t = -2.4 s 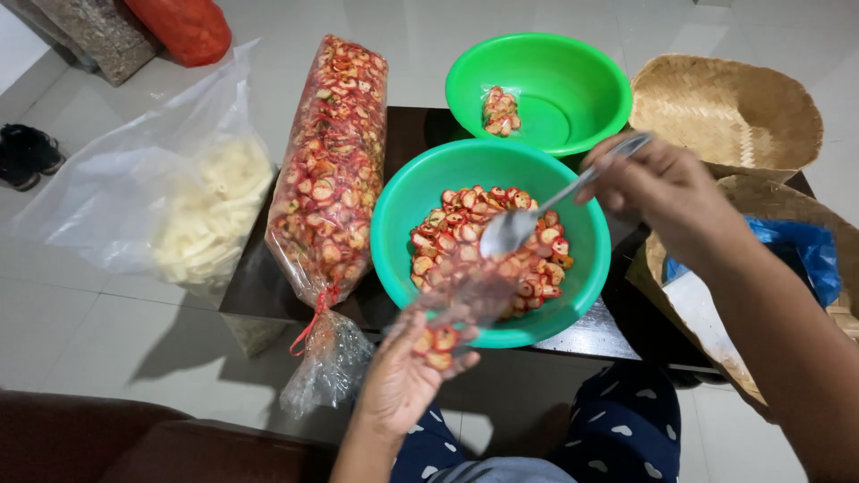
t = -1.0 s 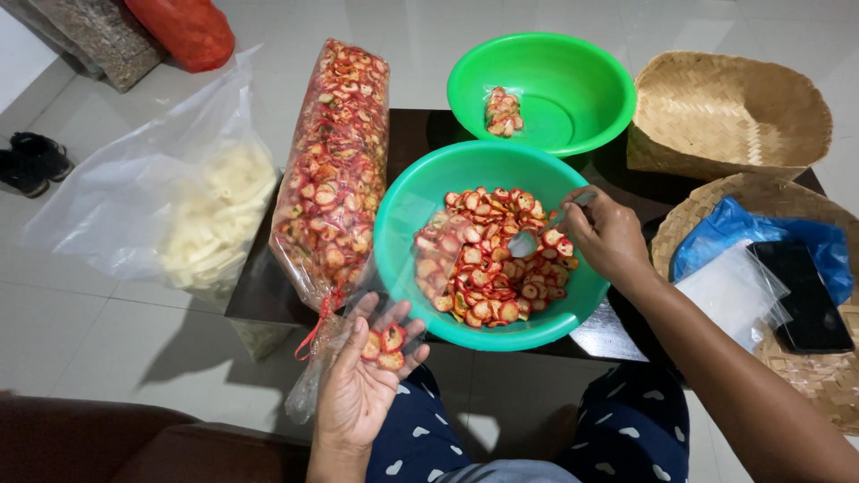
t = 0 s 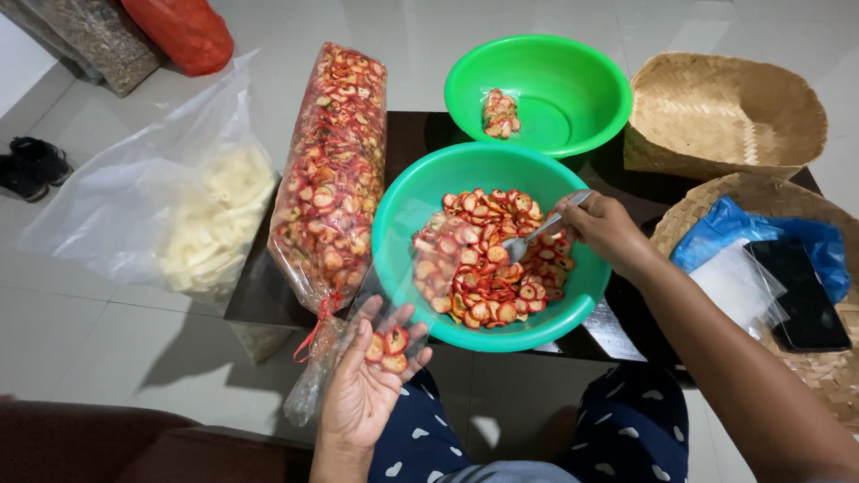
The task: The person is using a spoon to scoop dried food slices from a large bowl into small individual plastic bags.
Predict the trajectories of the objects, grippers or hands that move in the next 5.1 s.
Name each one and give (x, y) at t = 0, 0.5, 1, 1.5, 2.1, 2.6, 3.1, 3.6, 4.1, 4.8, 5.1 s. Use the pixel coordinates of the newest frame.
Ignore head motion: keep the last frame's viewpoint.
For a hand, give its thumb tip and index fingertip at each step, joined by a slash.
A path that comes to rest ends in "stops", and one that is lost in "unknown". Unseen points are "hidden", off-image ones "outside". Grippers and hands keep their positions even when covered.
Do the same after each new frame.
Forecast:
metal spoon: (545, 225) (563, 211) (598, 204) (569, 240) (519, 261) (513, 259) (609, 162) (548, 226) stops
small clear plastic bag of slices: (409, 303) (419, 304) (468, 323) (487, 326) (495, 319) (496, 319) (447, 302) (392, 297) (398, 297) stops
red-rimmed orange dried slice: (497, 254) (507, 240) (533, 253) (514, 302) (479, 327) (468, 331) (414, 324) (368, 321) stops
left hand: (363, 324)/(378, 302) (374, 324)/(390, 303) (420, 334)/(436, 313) (444, 339)/(460, 317) (460, 329)/(474, 303) (456, 326)/(471, 335) (404, 327)/(422, 299) (355, 325)/(372, 295) stops
right hand: (563, 205)/(553, 221) (591, 182)/(580, 196) (633, 157)/(624, 172) (588, 202)/(579, 218) (523, 229)/(521, 245) (524, 228)/(521, 250) (655, 128)/(640, 131) (567, 216)/(560, 217) (561, 221)/(556, 223) (555, 214)/(545, 235) (561, 206)/(552, 220)

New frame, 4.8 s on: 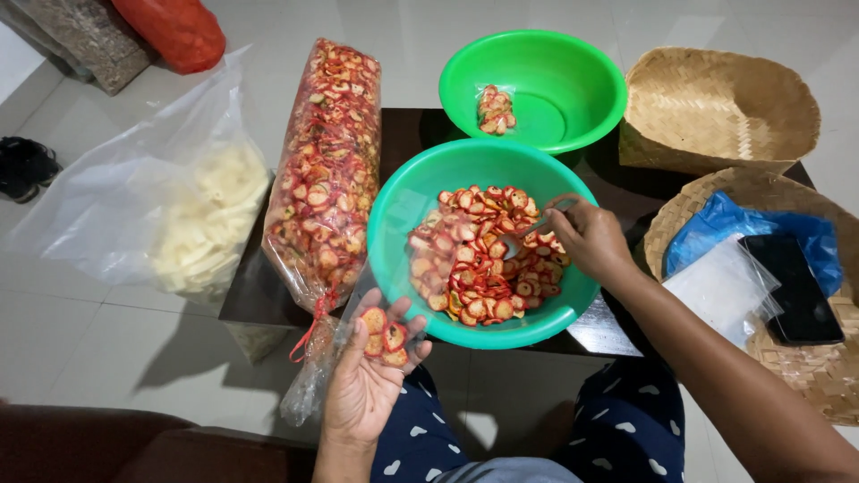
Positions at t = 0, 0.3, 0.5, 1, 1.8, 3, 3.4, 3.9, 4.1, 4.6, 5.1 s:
metal spoon: (536, 227) (539, 224) (540, 222) (607, 190) (574, 240) (530, 266) (584, 186) (555, 219) (541, 222) (532, 233) (530, 223)
small clear plastic bag of slices: (400, 295) (398, 295) (400, 294) (433, 302) (483, 317) (480, 318) (439, 297) (419, 273) (419, 283) (429, 301) (431, 261)
red-rimmed orange dried slice: (373, 321) (370, 321) (373, 320) (403, 326) (444, 339) (448, 333) hidden hidden hidden hidden hidden
red-rimmed dried slice: hidden (492, 250) (489, 247) (538, 226) (517, 300) (474, 347) (439, 324) hidden hidden hidden hidden
left hand: (359, 324)/(377, 295) (356, 324)/(374, 296) (359, 324)/(377, 296) (394, 328)/(409, 301) (435, 343)/(454, 316) (435, 336)/(456, 311) (404, 317)/(420, 285) (381, 295)/(391, 267) (385, 301)/(395, 272) (391, 316)/(400, 293) (398, 272)/(405, 246)
right hand: (551, 211)/(541, 232) (557, 203)/(549, 217) (562, 199)/(554, 209) (646, 157)/(631, 167) (595, 205)/(584, 218) (552, 234)/(536, 249) (626, 154)/(619, 155) (589, 204)/(581, 202) (560, 217)/(554, 209) (549, 223)/(547, 214) (552, 200)/(544, 205)

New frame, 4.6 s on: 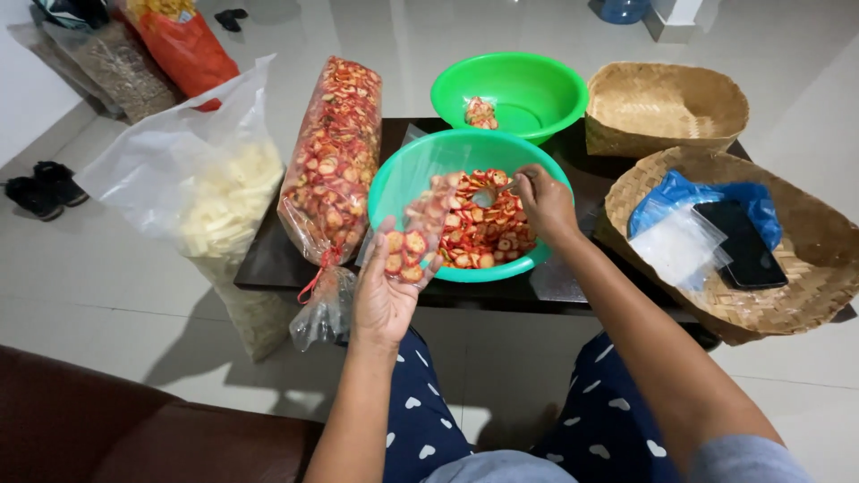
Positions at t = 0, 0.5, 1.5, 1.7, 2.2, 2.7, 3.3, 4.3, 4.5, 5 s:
metal spoon: (505, 189) (504, 188) (504, 186) (507, 185) (529, 173) (592, 112) (560, 136) (496, 141) (492, 135) (484, 136)
small clear plastic bag of slices: (416, 224) (418, 193) (415, 161) (418, 164) (421, 173) (465, 184) (475, 197) (484, 205) stops
red-rimmed dried slice: hidden hidden hidden hidden (487, 192) (533, 144) (510, 175) (461, 201) stops
left hand: (385, 234)/(392, 220) (390, 197)/(396, 183) (391, 167)/(396, 157) (392, 172)/(399, 161) (397, 181)/(406, 168) (432, 190)/(447, 179) (440, 193)/(464, 190) (459, 220)/(479, 197) stops
right hand: (517, 178)/(516, 174) (521, 165)/(516, 173) (522, 168)/(515, 178) (525, 166)/(516, 174) (566, 143)/(556, 148) (635, 72)/(619, 91) (592, 99)/(577, 116) (511, 100)/(509, 135) (508, 93)/(507, 131) (499, 91)/(500, 128)

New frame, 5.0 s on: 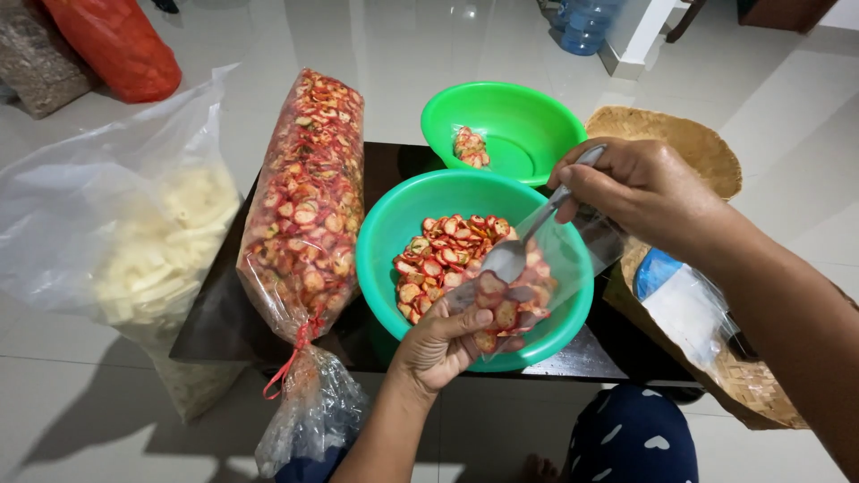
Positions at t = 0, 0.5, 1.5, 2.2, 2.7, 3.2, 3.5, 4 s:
metal spoon: (540, 220) (541, 221) (563, 211) (572, 222) (555, 223) (628, 135) (544, 232) (513, 254)
small clear plastic bag of slices: (521, 288) (522, 288) (524, 287) (517, 287) (510, 284) (435, 244) (407, 237) (402, 236)
left hand: (493, 318)/(507, 284) (492, 319)/(508, 289) (492, 320)/(505, 278) (491, 316)/(507, 272) (491, 309)/(498, 269) (445, 270)/(425, 241) (419, 258)/(391, 236) (414, 257)/(384, 235)
right hand: (566, 169)/(559, 212) (569, 177)/(554, 210) (598, 166)/(582, 198) (604, 173)/(591, 202) (593, 184)/(570, 215) (691, 121)/(673, 128) (581, 211)/(569, 212) (530, 238)/(521, 236)

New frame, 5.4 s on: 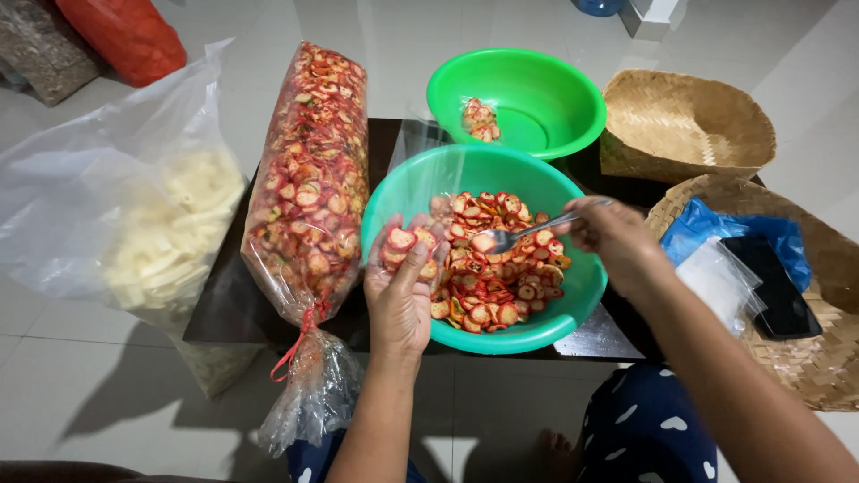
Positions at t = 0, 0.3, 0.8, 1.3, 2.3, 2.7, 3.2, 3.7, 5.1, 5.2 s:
metal spoon: (537, 228) (616, 203) (702, 164) (635, 213) (594, 221) (615, 179) (618, 190) (536, 240) (686, 168) (692, 167)
small clear plastic bag of slices: (416, 224) (440, 229) (505, 256) (514, 269) (519, 268) (512, 261) (428, 222) (422, 222) (490, 242) (498, 244)
red-rimmed dried slice: (482, 241) (546, 224) (606, 194) (559, 259) (514, 287) (507, 281) (432, 229) (429, 228) (489, 263) (494, 270)
left hand: (425, 247)/(398, 219) (444, 255)/(426, 220) (484, 296)/(479, 250) (493, 303)/(493, 255) (489, 300)/(490, 254) (484, 294)/(481, 249) (425, 251)/(401, 217) (422, 250)/(395, 218) (470, 277)/(453, 230) (475, 281)/(462, 236)
right hand: (579, 204)/(565, 206) (672, 184)/(648, 183) (779, 122)/(750, 136) (686, 173)/(660, 189) (633, 179)/(606, 220) (675, 137)/(651, 149) (669, 164)/(653, 172) (555, 220)/(546, 219) (751, 127)/(724, 147) (762, 123)/(736, 142)

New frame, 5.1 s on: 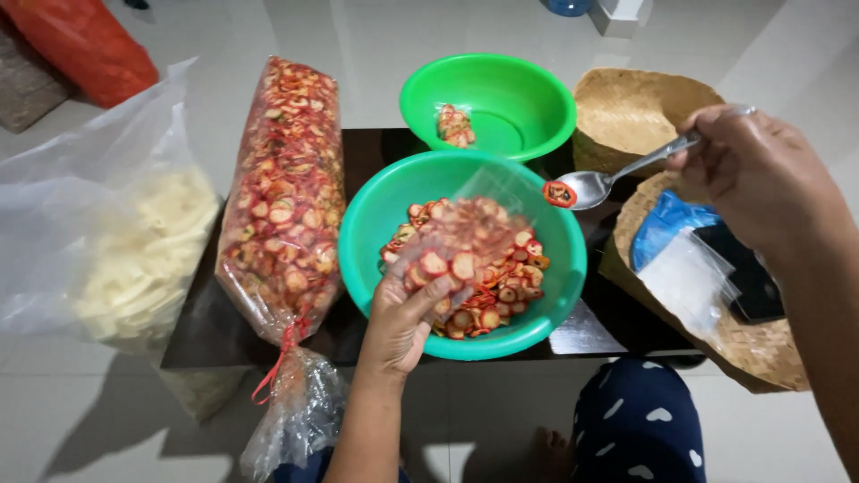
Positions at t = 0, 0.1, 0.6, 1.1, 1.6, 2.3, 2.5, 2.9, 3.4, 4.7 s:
metal spoon: (647, 161) (652, 159) (641, 184) (576, 215) (555, 209) (565, 185) (598, 151) (640, 129) (497, 237) (484, 251)
small clear plastic bag of slices: (463, 244) (471, 246) (499, 267) (508, 280) (506, 280) (504, 276) (490, 263) (414, 233) (387, 225) (395, 224)
red-rimmed dried slice: (463, 266) (469, 272) (489, 291) (508, 300) (505, 297) (497, 294) (485, 284) (422, 241) (399, 234) (406, 234)
red dried slice with dark center: (560, 193) (565, 192) (560, 228) (510, 270) (494, 273) (480, 274) (467, 269) (395, 237) (373, 232) (383, 231)
left hand: (445, 280)/(427, 235) (450, 284)/(436, 240) (468, 303)/(465, 259) (486, 309)/(485, 266) (485, 309)/(488, 258) (477, 309)/(478, 256) (460, 297)/(452, 249) (414, 267)/(391, 229) (391, 254)/(364, 224) (399, 255)/(375, 224)
right hand: (704, 118)/(680, 139) (713, 114)/(691, 133) (695, 136)/(674, 161) (613, 165)/(597, 185) (581, 156)/(569, 187) (597, 126)/(586, 150) (650, 97)/(630, 121) (696, 116)/(677, 116) (520, 214)/(510, 213) (506, 222)/(499, 226)

